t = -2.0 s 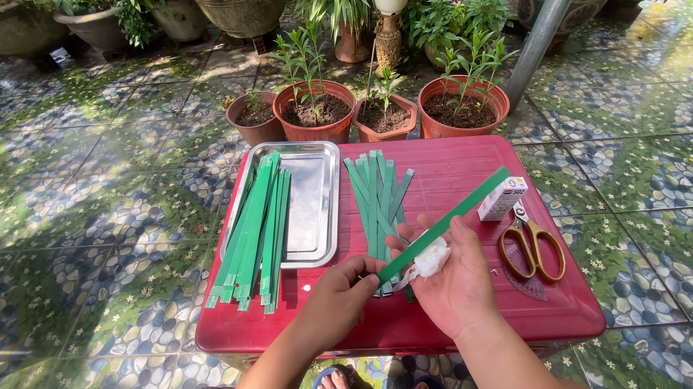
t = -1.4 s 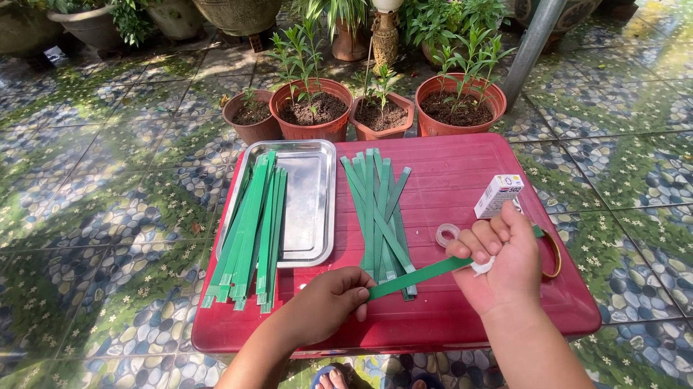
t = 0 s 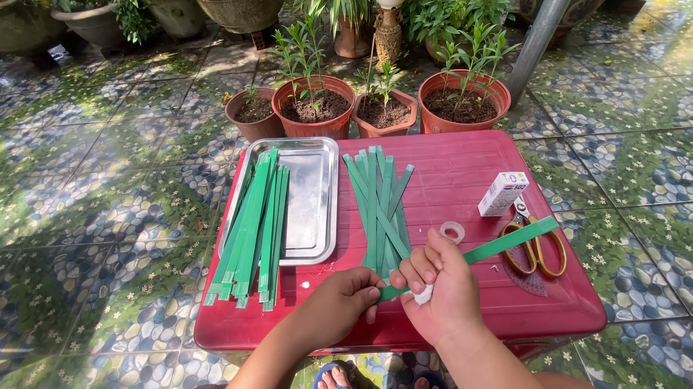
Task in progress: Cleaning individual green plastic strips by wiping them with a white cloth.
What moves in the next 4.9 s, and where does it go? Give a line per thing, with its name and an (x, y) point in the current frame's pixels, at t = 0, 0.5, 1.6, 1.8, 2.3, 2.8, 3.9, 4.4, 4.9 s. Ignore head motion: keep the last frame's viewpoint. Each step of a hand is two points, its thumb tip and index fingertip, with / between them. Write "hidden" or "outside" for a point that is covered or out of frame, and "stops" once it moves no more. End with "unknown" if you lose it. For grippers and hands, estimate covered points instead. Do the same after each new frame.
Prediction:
white cloth: (423, 294) (476, 231) (488, 235) (476, 241) (498, 233) (463, 243) (373, 321) (415, 299) (453, 279)
green plastic strip: (470, 256) (455, 243) (455, 250) (455, 249) (456, 251) (453, 236) (363, 307) (430, 294) (441, 284)
left hand: (376, 289)/(383, 300) (379, 279)/(385, 291) (374, 280)/(370, 296) (375, 279)/(373, 294) (374, 280)/(372, 295) (359, 261)/(354, 261) (342, 236)/(349, 252) (403, 319)/(400, 331) (405, 333)/(400, 349)
right hand: (434, 229)/(445, 267) (508, 205)/(479, 214) (506, 200)/(487, 219) (493, 203)/(468, 227) (520, 199)/(486, 212) (473, 206)/(454, 221) (360, 284)/(341, 303) (434, 227)/(450, 263) (451, 220)/(468, 252)

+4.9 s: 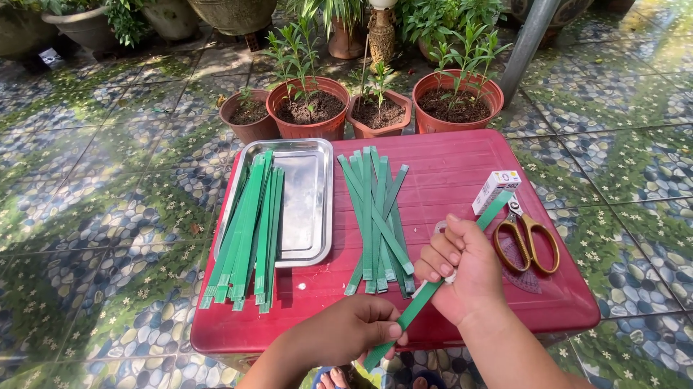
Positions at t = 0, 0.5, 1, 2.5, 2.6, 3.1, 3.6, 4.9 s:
white cloth: (448, 277) (419, 297) (455, 272) (443, 278) (475, 263) (433, 284) (413, 299) (435, 258)
green plastic strip: (436, 281) (455, 248) (458, 257) (456, 254) (457, 259) (454, 253) (457, 253) (376, 230)
left hand: (401, 330)/(397, 347) (392, 297)/(391, 317) (379, 286)/(380, 312) (390, 291)/(387, 325) (386, 290)/(381, 326) (386, 291)/(378, 323) (391, 291)/(381, 324) (348, 256)/(342, 248)
right hand: (446, 218)/(463, 249) (416, 239)/(430, 273) (460, 218)/(472, 247) (447, 214)/(460, 254) (484, 203)/(496, 239) (433, 224)/(448, 259) (411, 239)/(427, 277) (464, 227)/(437, 224)

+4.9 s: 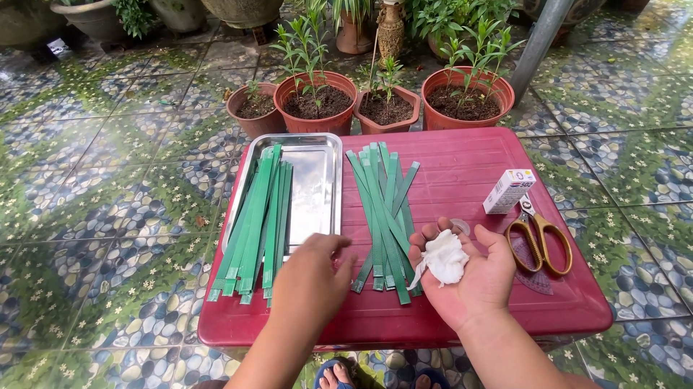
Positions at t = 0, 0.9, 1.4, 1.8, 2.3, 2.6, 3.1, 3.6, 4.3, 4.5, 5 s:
white cloth: (444, 257) (442, 261) (442, 262) (449, 267) (449, 268) (448, 269) (447, 269) (447, 269) (446, 269) (443, 267) (462, 264)
green plastic strip: hidden (292, 214) (294, 217) (326, 196) (319, 202) (322, 205) stops
green plastic strip: hidden hidden hidden hidden hidden hidden hidden (272, 214) (330, 197) (387, 231) (405, 263)
left hand: (356, 253)/(349, 245) (273, 247)/(273, 225) (276, 245)/(280, 230) (316, 233)/(329, 214) (319, 235)/(308, 221) (325, 241)/(311, 220) (306, 240)/(289, 223) (284, 254)/(278, 230) (322, 233)/(323, 243) (363, 269)/(360, 275) (365, 299)/(362, 296)
right hand: (474, 227)/(447, 223) (464, 229)/(440, 224) (463, 232)/(438, 227) (457, 235)/(439, 232) (454, 236)/(439, 233) (453, 237)/(438, 233) (451, 237)/(436, 233) (451, 236)/(436, 234) (446, 234)/(436, 233) (438, 220)/(423, 220) (452, 212)/(456, 219)

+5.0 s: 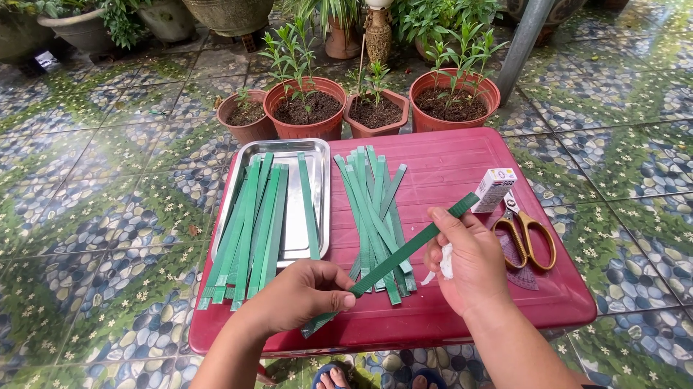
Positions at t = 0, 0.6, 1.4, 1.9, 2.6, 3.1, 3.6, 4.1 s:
white cloth: (446, 261) (466, 250) (455, 263) (422, 288) (442, 276) (420, 287) (411, 295) (444, 247)
green plastic strip: (392, 263) (400, 230) (443, 262) (450, 251) (450, 257) (450, 249) (451, 254) (435, 230)
left hand: (354, 300)/(351, 297) (329, 267)/(336, 258) (393, 303)/(402, 316) (394, 296)/(396, 315) (393, 297)/(394, 321) (393, 295)/(393, 317) (395, 291)/(390, 322) (383, 285)/(398, 299)
right hand: (435, 211)/(439, 218) (466, 195)/(451, 197) (474, 194)/(466, 229) (426, 222)/(438, 260) (453, 213)/(460, 248) (424, 224)/(435, 260) (413, 231)/(424, 269) (468, 203)/(452, 205)

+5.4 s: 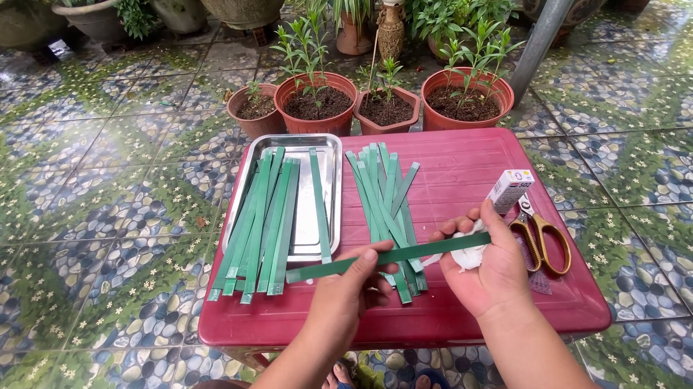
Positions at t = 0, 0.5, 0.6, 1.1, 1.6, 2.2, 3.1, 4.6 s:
white cloth: (468, 250) (500, 251) (506, 250) (470, 266) (499, 259) (511, 256) (429, 289) (443, 265)
green plastic strip: (390, 256) (426, 254) (430, 254) (469, 254) (480, 254) (481, 255) (476, 253) (394, 221)
left hand: (372, 250)/(390, 245) (376, 261)/(388, 254) (372, 269)/(381, 267) (399, 279)/(408, 297) (401, 278)/(409, 296) (399, 278)/(407, 296) (402, 279)/(408, 294) (381, 276)/(364, 235)
right hand: (483, 198)/(476, 216) (547, 188)/(526, 221) (557, 188)/(532, 219) (510, 195)/(489, 235) (529, 191)/(527, 237) (539, 190)/(538, 232) (439, 221)/(449, 263) (451, 224)/(443, 237)

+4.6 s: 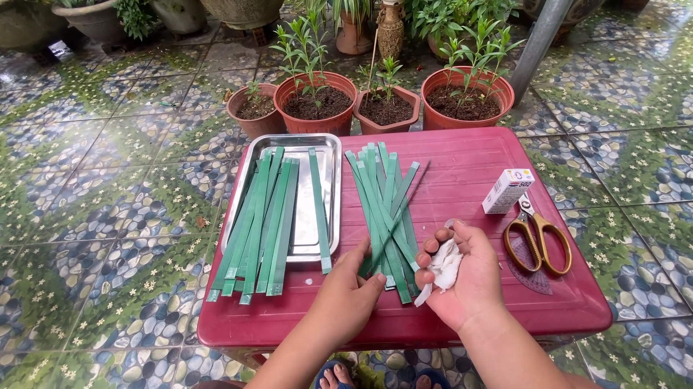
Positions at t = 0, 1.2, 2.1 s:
white cloth: (444, 265) (440, 249) (422, 295)
green plastic strip: (285, 226) (438, 220) (468, 254)
left hand: (381, 277)/(365, 235) (380, 273)/(398, 272) (392, 287)/(385, 308)
right hand: (451, 224)/(444, 238) (453, 213)/(443, 220) (428, 231)/(440, 272)

